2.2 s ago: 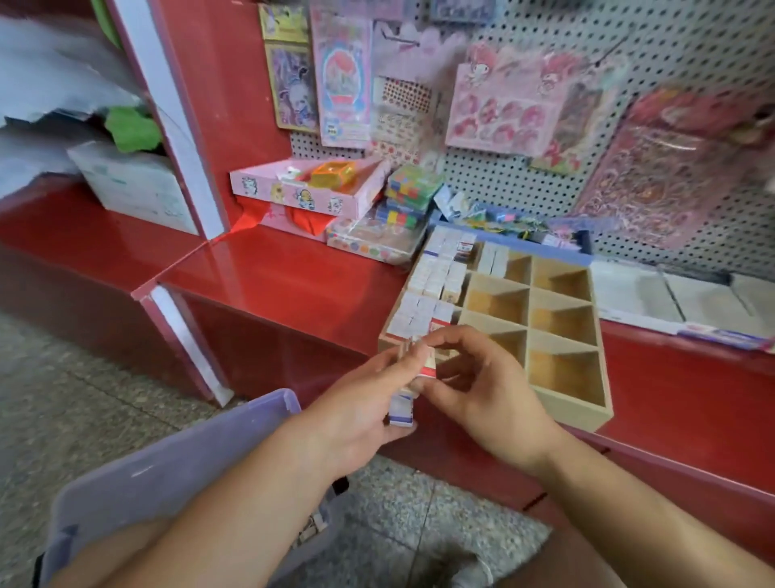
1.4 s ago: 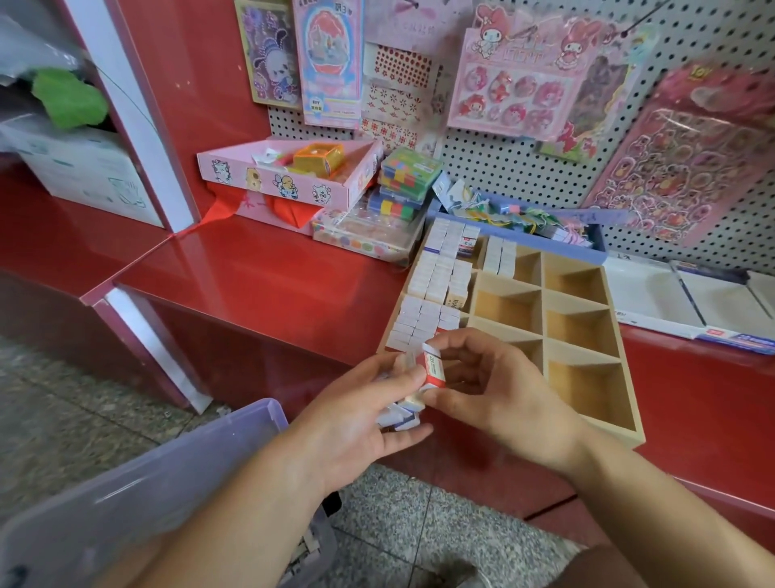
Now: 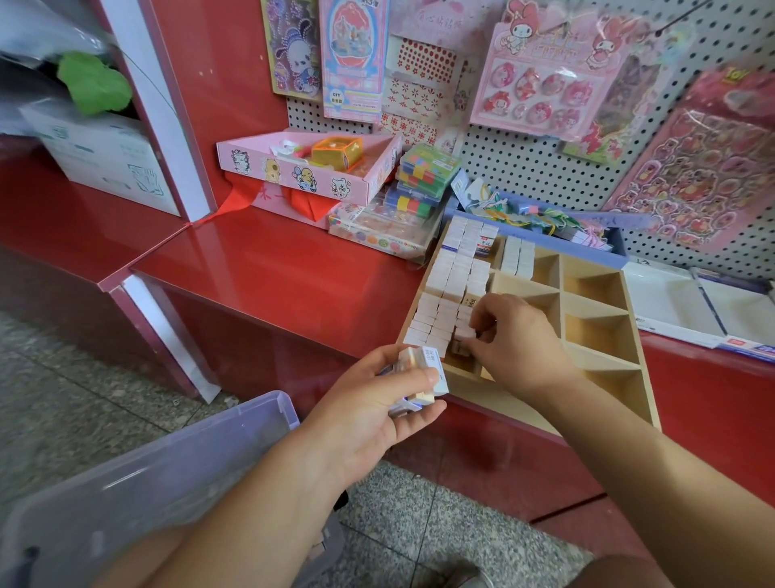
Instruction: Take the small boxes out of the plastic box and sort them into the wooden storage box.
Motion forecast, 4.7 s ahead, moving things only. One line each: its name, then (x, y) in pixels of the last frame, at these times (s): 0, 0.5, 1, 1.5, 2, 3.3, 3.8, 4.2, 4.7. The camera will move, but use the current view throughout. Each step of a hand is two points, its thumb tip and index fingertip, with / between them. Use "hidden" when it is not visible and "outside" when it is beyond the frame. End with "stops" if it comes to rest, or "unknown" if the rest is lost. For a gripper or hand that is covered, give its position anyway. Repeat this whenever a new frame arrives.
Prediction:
handful of small boxes: (418, 378) (417, 378) (420, 380) (430, 376) (447, 358) (430, 377) (431, 371) (426, 369) (413, 318)
small white and pale blue box: (436, 370) (439, 373) (459, 377) (554, 258) (545, 253) (540, 251) (540, 251) (540, 251) hidden
small cream box: hidden (411, 365) (424, 367) (440, 363) (460, 348) (479, 293) (472, 299) stops
small blue and white box: hidden hidden hidden hidden hidden (441, 373) (447, 367) (459, 358) (494, 232)
left hand: (442, 378)/(432, 357) (442, 383)/(431, 356) (449, 385)/(441, 359) (456, 383)/(453, 352) (478, 368)/(470, 338) (441, 372)/(453, 347) (446, 368)/(453, 330) (449, 367)/(447, 318) (425, 327)/(428, 274)
right hand: (476, 339)/(476, 332) (456, 338)/(463, 349) (456, 366)/(444, 364) (567, 250)/(563, 252) (548, 253)/(548, 248) (481, 289)/(487, 282) (491, 289)/(487, 289) (459, 349)/(456, 339) (497, 219)/(502, 223)

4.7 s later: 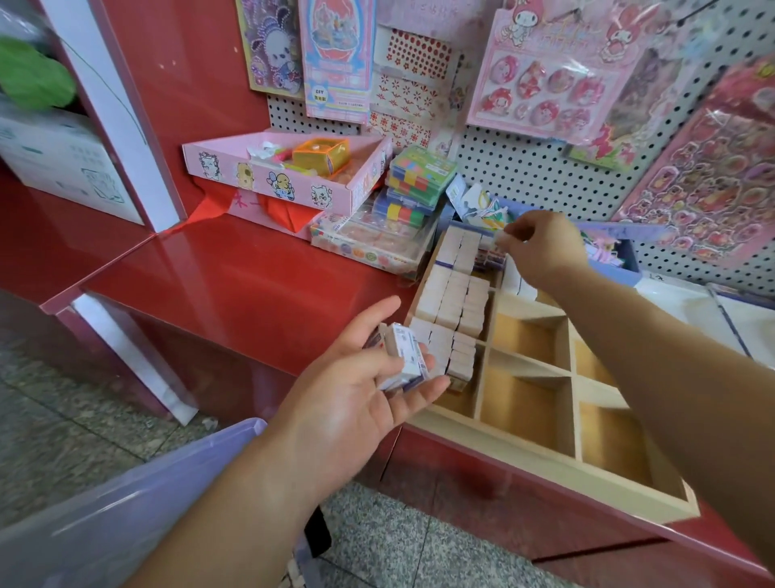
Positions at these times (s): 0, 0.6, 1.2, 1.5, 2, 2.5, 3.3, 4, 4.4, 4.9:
handful of small boxes: (398, 358) (408, 338) (413, 347) (415, 363) (413, 363) (422, 358) (411, 352) (404, 347) (411, 347) (420, 355)
small white and pale blue box: (409, 353) (421, 329) (424, 338) (429, 347) (561, 269) (545, 267) (540, 266) hidden hidden hidden
small blue and white box: hidden hidden hidden hidden (428, 370) (444, 365) (455, 356) (485, 255) hidden hidden
small blue and white box: hidden hidden hidden hidden hidden (408, 351) (403, 351) (395, 340) (407, 342) (420, 345)
left hand: (412, 369)/(417, 303) (432, 350)/(420, 290) (433, 348)/(434, 304) (432, 356)/(439, 327) (422, 380)/(437, 333) (439, 379)/(437, 316) (435, 383)/(431, 330) (409, 371)/(424, 315) (422, 363)/(420, 322) (442, 363)/(429, 323)
right hand: (498, 231)/(503, 236) (483, 246)/(492, 243) (437, 335)/(418, 314) (441, 358)/(437, 329) (573, 260)/(574, 253) (549, 273)/(552, 263) (459, 335)/(462, 325) (492, 255)/(491, 248) (424, 277)/(432, 289) (421, 328)/(424, 314)

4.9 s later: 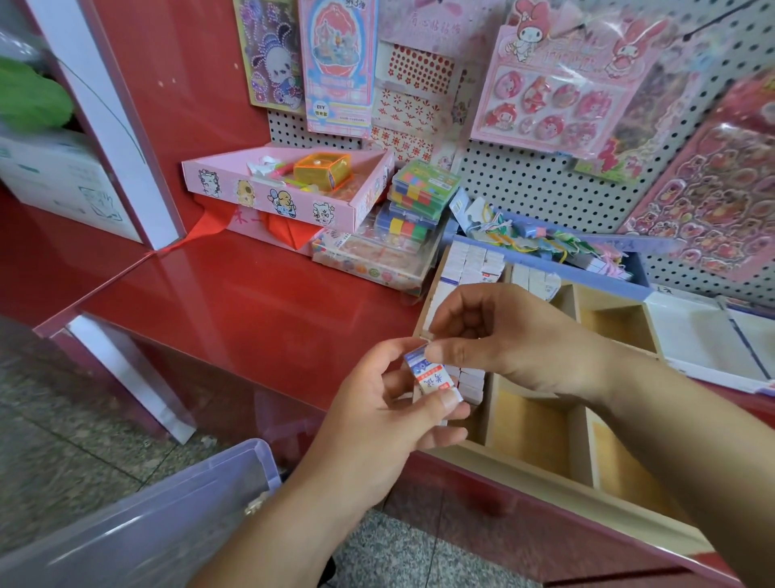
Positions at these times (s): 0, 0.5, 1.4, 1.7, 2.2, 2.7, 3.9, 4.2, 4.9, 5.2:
small blue and white box: (431, 375) (494, 275) (486, 276) hidden hidden hidden hidden hidden hidden hidden
small blue and white box: (422, 366) (411, 367) (419, 364) (497, 278) (487, 277) hidden hidden hidden hidden hidden
left hand: (453, 391)/(438, 347) (418, 385)/(417, 334) (418, 376)/(418, 361) (400, 374)/(399, 361) (433, 410)/(414, 372) (374, 417)/(359, 385) (271, 507)/(259, 512) (271, 505)/(264, 514) (275, 505)/(266, 500) (277, 505)/(266, 500)
right hand: (431, 355)/(433, 339) (506, 265)/(505, 259) (425, 357)/(424, 358) (500, 273)/(508, 268) (499, 280)/(495, 274) (485, 287)/(481, 283) (266, 550)/(262, 490) (269, 548)/(266, 494) stops

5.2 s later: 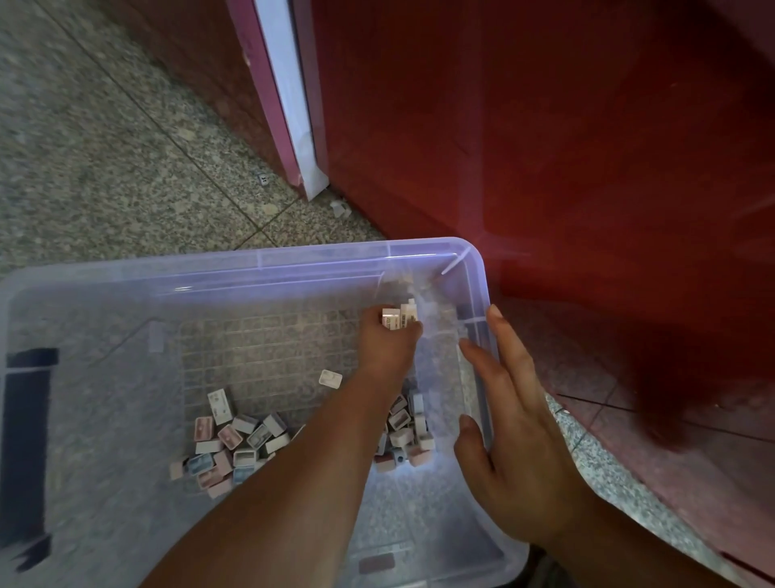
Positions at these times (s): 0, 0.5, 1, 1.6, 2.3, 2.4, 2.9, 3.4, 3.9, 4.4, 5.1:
handful of small boxes: (400, 315) (397, 319) (467, 398) hidden hidden hidden hidden hidden hidden hidden hidden
left hand: (420, 326)/(403, 312) (414, 337)/(401, 320) (518, 468)/(500, 395) unknown
right hand: (468, 415)/(463, 339) (465, 421)/(462, 342) (523, 438)/(505, 362) unknown

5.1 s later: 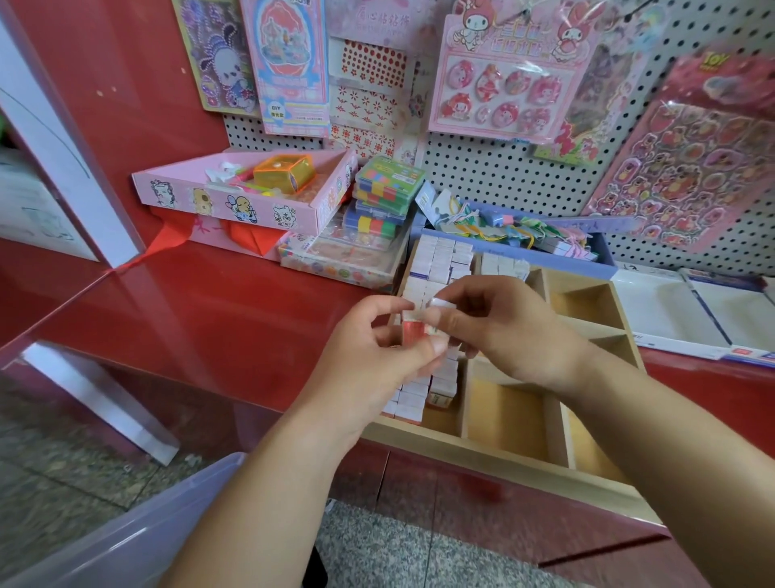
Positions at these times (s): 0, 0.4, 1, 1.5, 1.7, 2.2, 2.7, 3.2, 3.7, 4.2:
small red and white box: (437, 315) (451, 393) (438, 407) hidden hidden hidden hidden hidden hidden hidden
small red and white box: (413, 330) (389, 318) (422, 351) (442, 415) (436, 418) (440, 421) (446, 463) hidden hidden hidden
left hand: (445, 342)/(420, 307) (397, 326)/(390, 295) (416, 359)/(415, 325) (334, 415)/(346, 381) (339, 431)/(335, 381) (382, 448)/(356, 384) outside/(167, 567) outside outside/(264, 546) outside/(287, 583)
right hand: (425, 310)/(431, 318) (452, 396)/(455, 383) (432, 341)/(440, 327) (441, 411)/(450, 402) (432, 419)/(445, 410) (442, 428)/(447, 413) outside/(332, 587) outside/(246, 550) outside/(253, 558) outside/(252, 557)

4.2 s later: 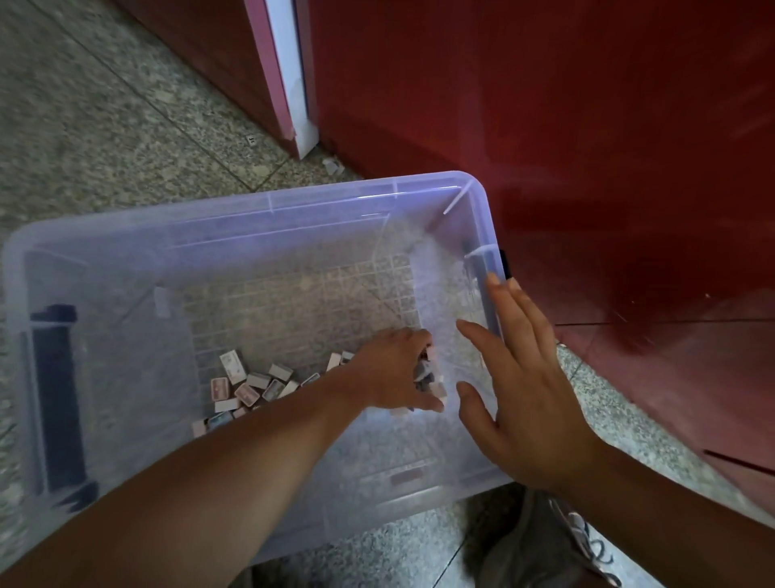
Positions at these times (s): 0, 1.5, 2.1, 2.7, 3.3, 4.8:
handful of small boxes: (426, 373) (426, 380) (423, 375) (416, 350) outside hidden
left hand: (441, 401)/(426, 345) (455, 413)/(445, 375) (443, 402)/(441, 371) (443, 385)/(443, 344) outside unknown
right hand: (460, 375)/(458, 321) (469, 380)/(460, 320) (469, 379)/(461, 320) (470, 393)/(462, 315) unknown

